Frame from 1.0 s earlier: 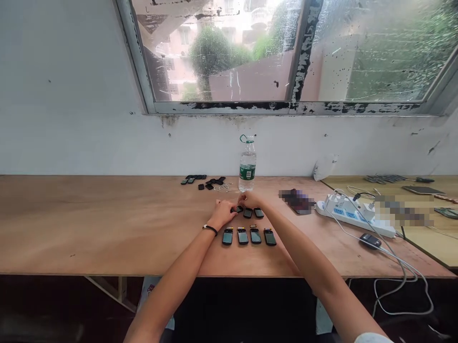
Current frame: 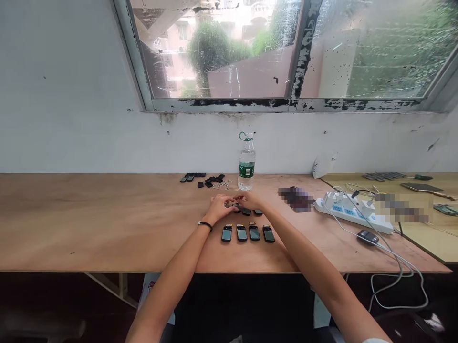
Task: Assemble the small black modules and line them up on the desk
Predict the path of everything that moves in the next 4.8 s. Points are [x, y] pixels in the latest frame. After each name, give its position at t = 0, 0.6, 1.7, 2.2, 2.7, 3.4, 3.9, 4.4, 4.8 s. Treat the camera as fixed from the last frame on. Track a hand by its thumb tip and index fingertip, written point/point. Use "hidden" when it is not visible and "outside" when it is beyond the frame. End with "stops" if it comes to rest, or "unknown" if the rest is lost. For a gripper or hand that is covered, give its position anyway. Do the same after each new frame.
left hand: [237, 208]/[234, 203] [229, 212]/[228, 207] [246, 211]/[245, 212] [246, 212]/[244, 212] [245, 212]/[245, 213] [242, 198]/[243, 200] [232, 197]/[236, 199] [256, 212]/[257, 212] [253, 211]/[256, 212]

